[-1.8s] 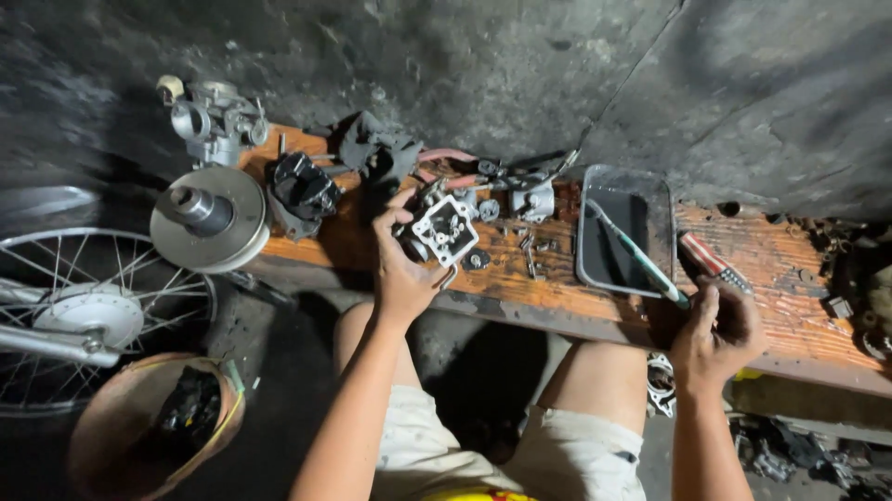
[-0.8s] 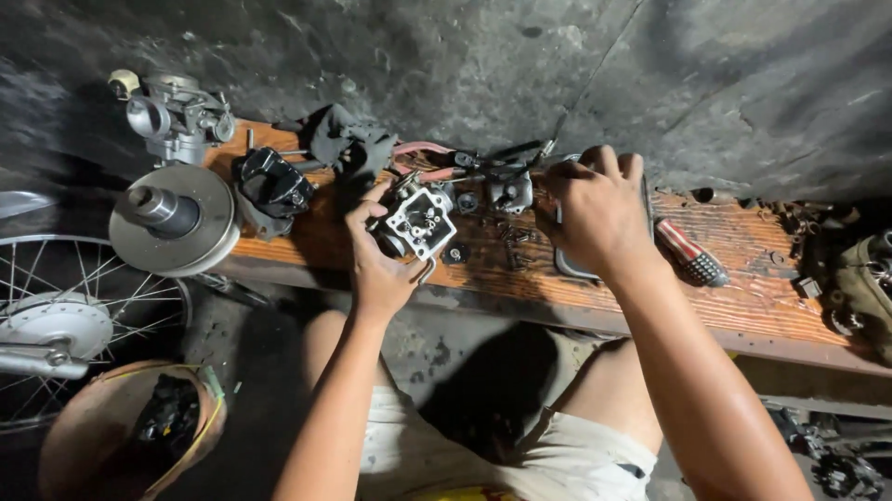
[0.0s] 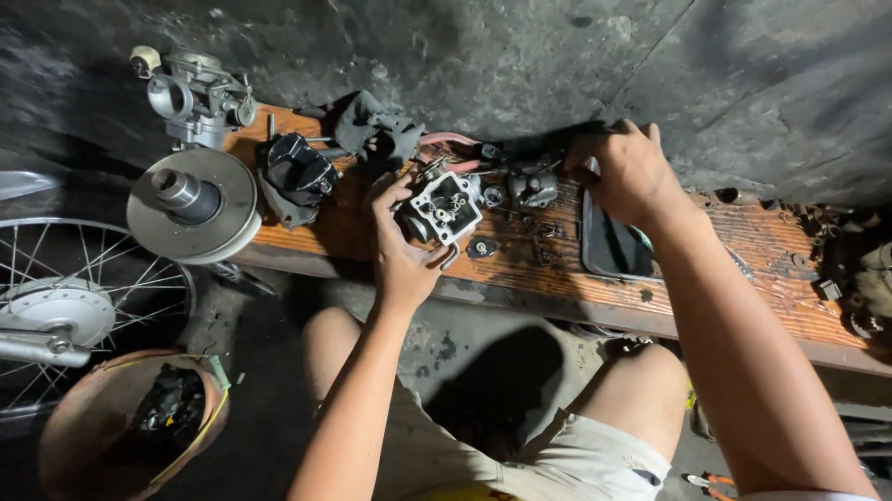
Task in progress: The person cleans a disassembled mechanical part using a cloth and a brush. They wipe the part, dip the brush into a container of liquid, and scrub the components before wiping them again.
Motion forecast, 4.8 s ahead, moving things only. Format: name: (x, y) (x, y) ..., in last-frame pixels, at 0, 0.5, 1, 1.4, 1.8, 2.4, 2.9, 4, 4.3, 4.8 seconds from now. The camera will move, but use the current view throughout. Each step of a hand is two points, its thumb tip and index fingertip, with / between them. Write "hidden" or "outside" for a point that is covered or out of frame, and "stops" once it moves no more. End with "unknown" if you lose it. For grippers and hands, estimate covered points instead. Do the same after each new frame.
reddish-brown carburetor float: hidden (576, 150) (630, 187) (597, 246) (542, 272) (609, 282) (615, 260) (638, 274) (646, 279) (632, 277)
dark grey cloth: (375, 129) (375, 129) (375, 129) (375, 129) (375, 129) (393, 119) (465, 91) (612, 281) (589, 277) (599, 299)
left hand: (464, 233)/(410, 197) (461, 218)/(398, 179) (466, 231)/(382, 174) (436, 274)/(351, 224) (479, 248)/(474, 213) (377, 122)/(376, 109) (425, 76)/(407, 56) (592, 242)/(552, 205) (578, 258)/(559, 229) (619, 309)/(596, 296)
right hand: (577, 179)/(578, 169) (597, 155)/(599, 140) (658, 191)/(650, 159) (625, 257)/(619, 221) (563, 281)/(562, 246) (642, 295)/(633, 260) (644, 281)/(645, 238) (661, 284)/(657, 266) (675, 292)/(670, 274) (642, 280)/(644, 258)

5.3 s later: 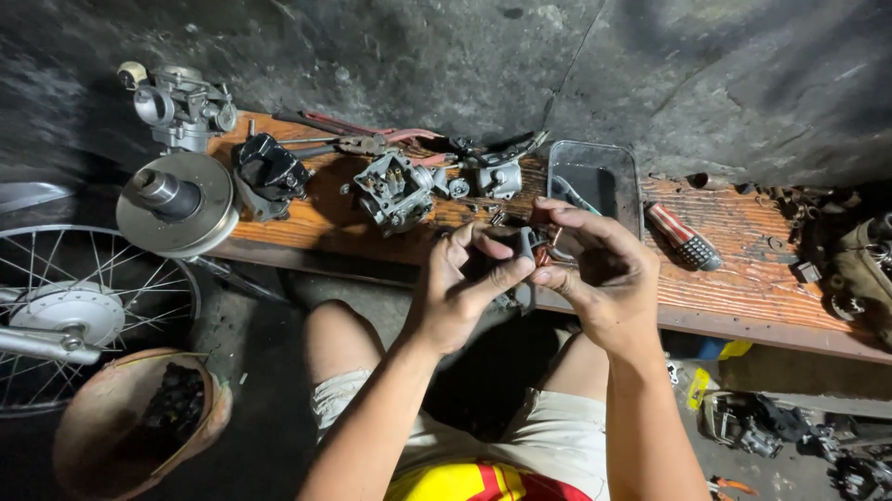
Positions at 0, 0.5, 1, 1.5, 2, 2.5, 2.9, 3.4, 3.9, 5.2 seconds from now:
reddish-brown carburetor float: (546, 244) (524, 236) (530, 243) (537, 246) (545, 229) (537, 226) stops
dark grey cloth: (507, 257) (486, 246) (478, 244) (496, 244) (495, 232) (484, 240) (496, 218) (485, 240) (485, 209) (503, 269)
left hand: (528, 269)/(502, 265) (517, 253)/(490, 256) (500, 245)/(495, 219) (533, 239)/(524, 229) (516, 234)/(511, 221) (521, 233)/(522, 205) (481, 208)/(490, 184) (530, 225)/(532, 209) (468, 188)/(481, 182) (518, 269)/(539, 252)
right hand: (529, 275)/(556, 216) (514, 272)/(538, 208) (519, 275)/(536, 228) (503, 274)/(527, 237) (519, 255)/(559, 207) (512, 254)/(544, 215) (527, 253)/(558, 211) (509, 265)/(553, 208) (529, 260)/(551, 215) (539, 261)/(547, 208)

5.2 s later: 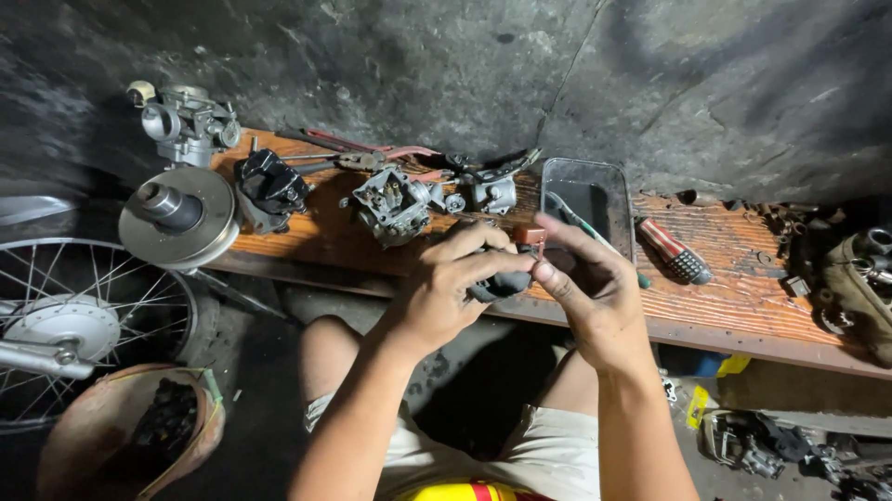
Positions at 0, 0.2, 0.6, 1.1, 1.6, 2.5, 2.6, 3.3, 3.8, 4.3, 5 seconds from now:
reddish-brown carburetor float: (531, 242) (537, 247) (555, 226) (553, 234) (534, 257) (535, 261) (535, 259) (536, 224) (560, 233) (655, 251) (691, 254)
dark grey cloth: (499, 283) (485, 277) (498, 265) (506, 257) (504, 266) (505, 264) (507, 264) (510, 262) (491, 217) (353, 93) (363, 154)
left hand: (514, 282)/(534, 266) (518, 282)/(517, 271) (533, 279)/(531, 236) (529, 257)/(542, 227) (513, 251)/(529, 254) (507, 245)/(511, 240) (508, 249)/(509, 243) (503, 256)/(510, 240) (479, 207)/(481, 193) (341, 77)/(332, 61) (457, 220)/(457, 195)
right hand: (535, 274)/(543, 223) (536, 269)/(545, 223) (541, 247)/(582, 211) (532, 257)/(574, 225) (519, 272)/(548, 253) (520, 271)/(528, 258) (528, 268)/(539, 251) (530, 250)/(557, 216) (553, 258)/(590, 223) (649, 271)/(691, 245) (687, 267)/(718, 247)

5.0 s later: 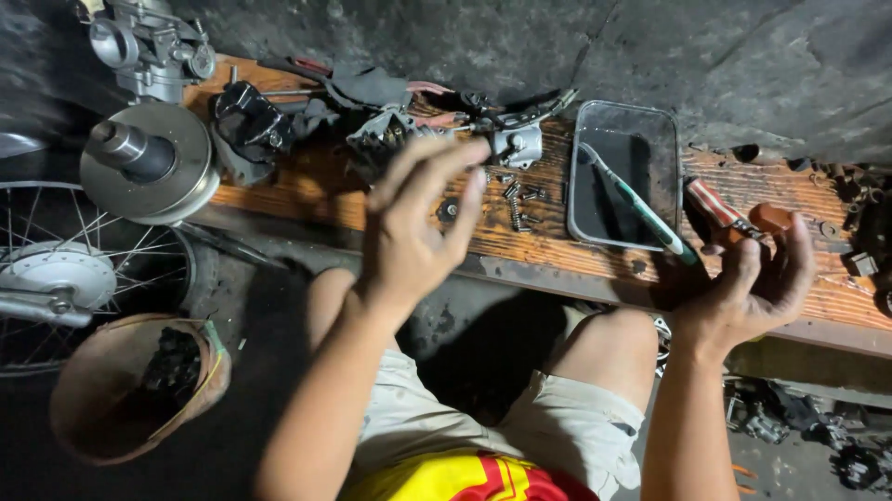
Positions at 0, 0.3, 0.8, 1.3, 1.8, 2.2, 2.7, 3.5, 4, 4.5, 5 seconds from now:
reddish-brown carburetor float: (755, 228) (732, 224) (722, 230) (716, 231) stops
silver float bowl cover: (517, 145) (517, 145) (517, 145) (517, 145) (517, 145) (517, 145) (517, 145) (536, 139) (525, 122) (516, 128) (524, 137)
black cable with connector: (532, 111) (532, 111) (532, 111) (532, 111) (532, 111) (532, 111) (539, 109) (550, 111) (544, 101) (528, 98) (528, 98)
left hand: (478, 179)/(480, 148) (487, 224)/(481, 191) (495, 214)/(505, 186) (486, 195)/(490, 141) (472, 130)/(467, 124) (463, 121)/(462, 124) (468, 142)/(478, 137) (507, 130)/(512, 115) (475, 105)/(488, 118) (474, 109)/(482, 123) (504, 120)/(497, 126)
right hand: (748, 242)/(794, 221) (727, 242)/(765, 215) (721, 248)/(753, 220) (713, 245)/(747, 219) (718, 244)/(749, 220) (719, 243)/(749, 221) (717, 244)/(747, 219) (717, 247)/(746, 223) stops

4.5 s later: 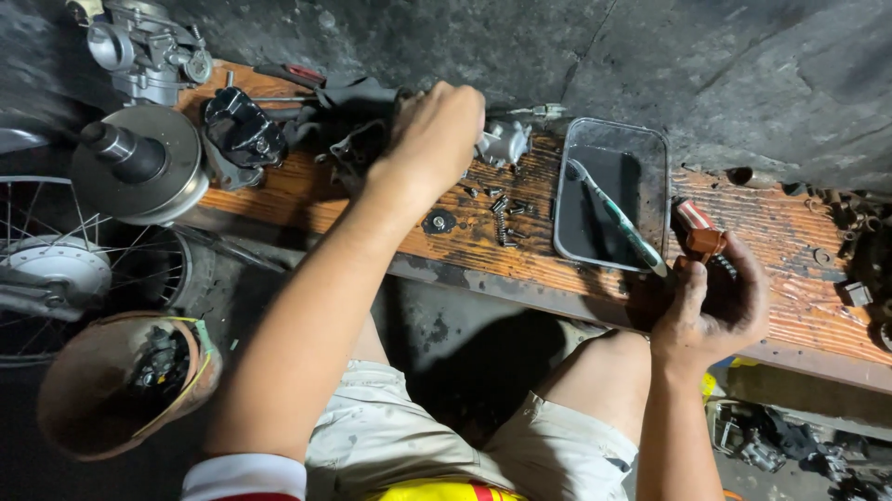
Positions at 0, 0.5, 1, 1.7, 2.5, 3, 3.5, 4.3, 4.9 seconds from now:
reddish-brown carburetor float: (700, 246) (700, 247) (701, 247) (700, 242) (704, 241) (709, 249) (702, 247) (704, 238) (653, 237)
left hand: (461, 124)/(470, 137) (493, 134)/(487, 140) (479, 143)/(490, 137) (395, 186)/(362, 124) (376, 187)/(339, 134) (394, 187)/(364, 132) (512, 263)/(514, 217) (478, 243)/(496, 218) (512, 243)/(498, 194)
right hand: (701, 265)/(730, 243) (699, 264)/(728, 242) (702, 262)/(732, 241) (700, 259)/(728, 236) (704, 259)/(733, 235) (704, 268)/(740, 253) (701, 267)/(727, 249) (700, 257)/(730, 237) (635, 268)/(683, 218)

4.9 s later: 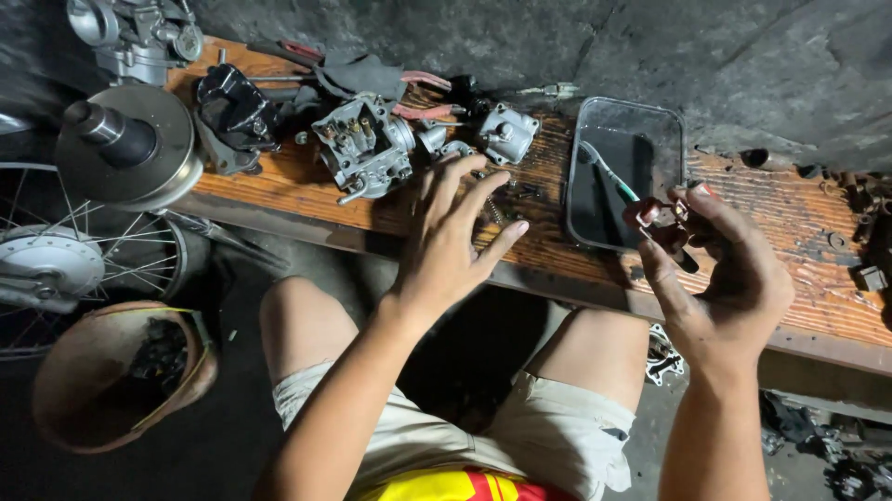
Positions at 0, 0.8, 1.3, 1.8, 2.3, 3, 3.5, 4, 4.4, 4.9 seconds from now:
reddish-brown carburetor float: (665, 218) (506, 195) (501, 204) stops
green and white toothbrush: (624, 189) (613, 189) (632, 176) (620, 163) (610, 152) (612, 150) (610, 149) (627, 156) (630, 158) (633, 152)
left hand: (519, 226)/(505, 176) (514, 220)/(496, 172) (513, 227)/(491, 185) (512, 222)/(489, 183) stops
right hand: (646, 251)/(697, 199) (633, 227)/(635, 199) (620, 191)/(622, 181) (578, 186)/(579, 172) (588, 232)/(584, 220) (599, 231)/(588, 221) (588, 231)/(579, 220) (628, 234)/(625, 216) (630, 224)/(628, 204) (650, 209)/(628, 210)

